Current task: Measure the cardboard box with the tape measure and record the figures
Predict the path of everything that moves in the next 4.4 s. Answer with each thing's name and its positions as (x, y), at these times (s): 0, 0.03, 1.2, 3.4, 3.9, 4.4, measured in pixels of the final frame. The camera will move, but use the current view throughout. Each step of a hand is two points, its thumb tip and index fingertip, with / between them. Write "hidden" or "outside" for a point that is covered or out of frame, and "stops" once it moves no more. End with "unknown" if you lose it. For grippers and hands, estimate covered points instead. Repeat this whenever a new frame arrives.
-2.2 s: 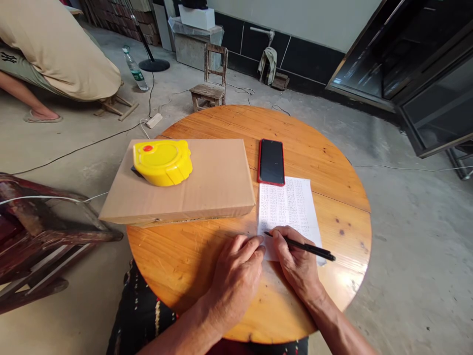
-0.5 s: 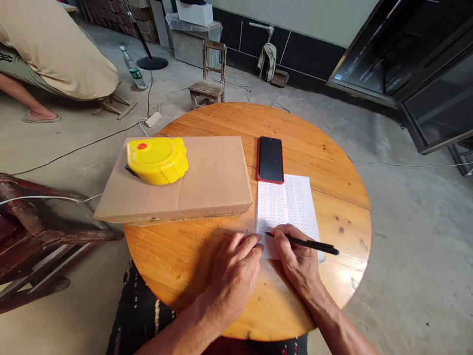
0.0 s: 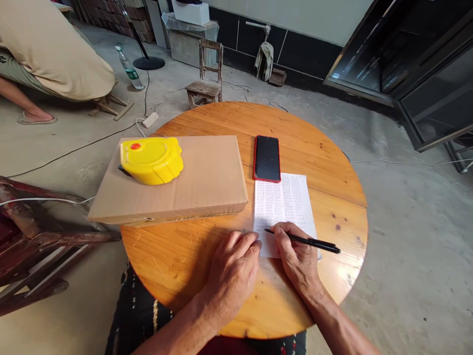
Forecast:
left hand: (254, 251)/(263, 245) (254, 250)/(264, 246) (253, 250)/(263, 245) (252, 256)/(258, 260) (252, 256)/(258, 259) (255, 273)/(254, 280)

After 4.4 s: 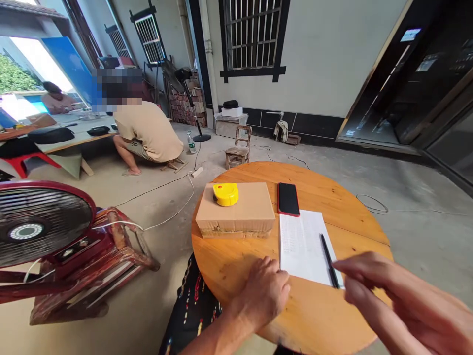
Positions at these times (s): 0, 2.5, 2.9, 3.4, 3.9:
yellow tape measure: (226, 193) outside (318, 308) (309, 227) (302, 213)
brown cardboard box: (236, 209) (236, 209) (236, 209) (236, 209) (241, 224)
right hand: (323, 270)/(313, 259) outside unknown

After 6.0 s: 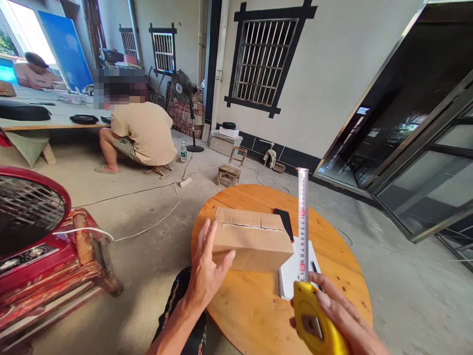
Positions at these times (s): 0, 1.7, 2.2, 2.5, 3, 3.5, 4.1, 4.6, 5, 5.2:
black pen: (314, 267) (314, 267) (314, 267) (314, 267) (314, 267) (314, 267) (319, 280) (349, 291) (389, 309) (383, 314)
yellow tape measure: (318, 319) hidden hidden hidden (245, 234) (233, 215) stops
brown cardboard box: (250, 240) (242, 229) stops
left hand: (227, 249)/(215, 224) (220, 255)/(218, 234) (216, 239)/(205, 217) (213, 246)/(213, 242) (228, 242)/(227, 236) (225, 241)/(220, 225) (319, 306)/(325, 306) (295, 313)/(306, 311) (287, 305)/(299, 304) (283, 301)/(294, 302)

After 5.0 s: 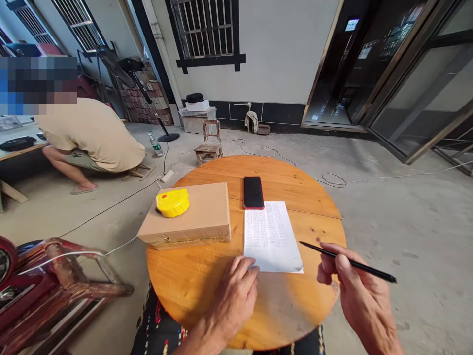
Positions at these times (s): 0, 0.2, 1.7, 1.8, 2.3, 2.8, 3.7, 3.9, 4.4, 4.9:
black pen: (348, 261) (340, 269) (278, 253) (278, 253) (277, 253) (280, 252) stops
left hand: (249, 278)/(262, 273) (245, 275)/(259, 271) (247, 269)/(257, 267) stops
right hand: (337, 257)/(324, 249) (319, 257)/(315, 261) (259, 245)/(258, 252) (259, 245)/(258, 252) (258, 245)/(257, 254) (261, 244)/(261, 253) stops

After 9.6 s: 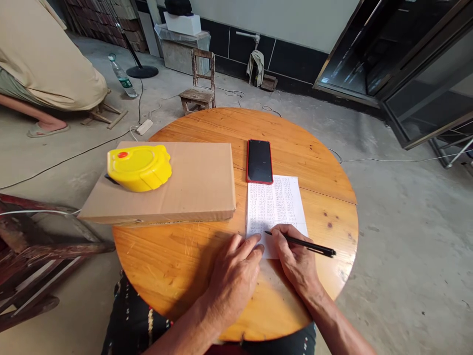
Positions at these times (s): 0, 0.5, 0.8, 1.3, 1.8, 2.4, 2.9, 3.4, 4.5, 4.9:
black pen: (301, 243) (305, 243) (302, 243) (301, 241) (301, 243) (297, 245) (285, 222) stops
left hand: (251, 256)/(266, 250) (250, 255)/(265, 249) (251, 255)/(265, 249) (251, 256)/(265, 250) (252, 256)/(266, 248) (248, 256)/(264, 253) (251, 257)/(263, 257) (255, 263)/(269, 263) (254, 272)/(264, 274) (254, 276)/(265, 276)
right hand: (276, 231)/(272, 238) (280, 231)/(276, 238) (277, 231)/(274, 238) (277, 230)/(273, 237) (277, 231)/(274, 241) (292, 230)/(283, 213) (314, 249)/(299, 230) (324, 271)/(314, 256) (326, 272)/(314, 260) (327, 274)/(317, 262)

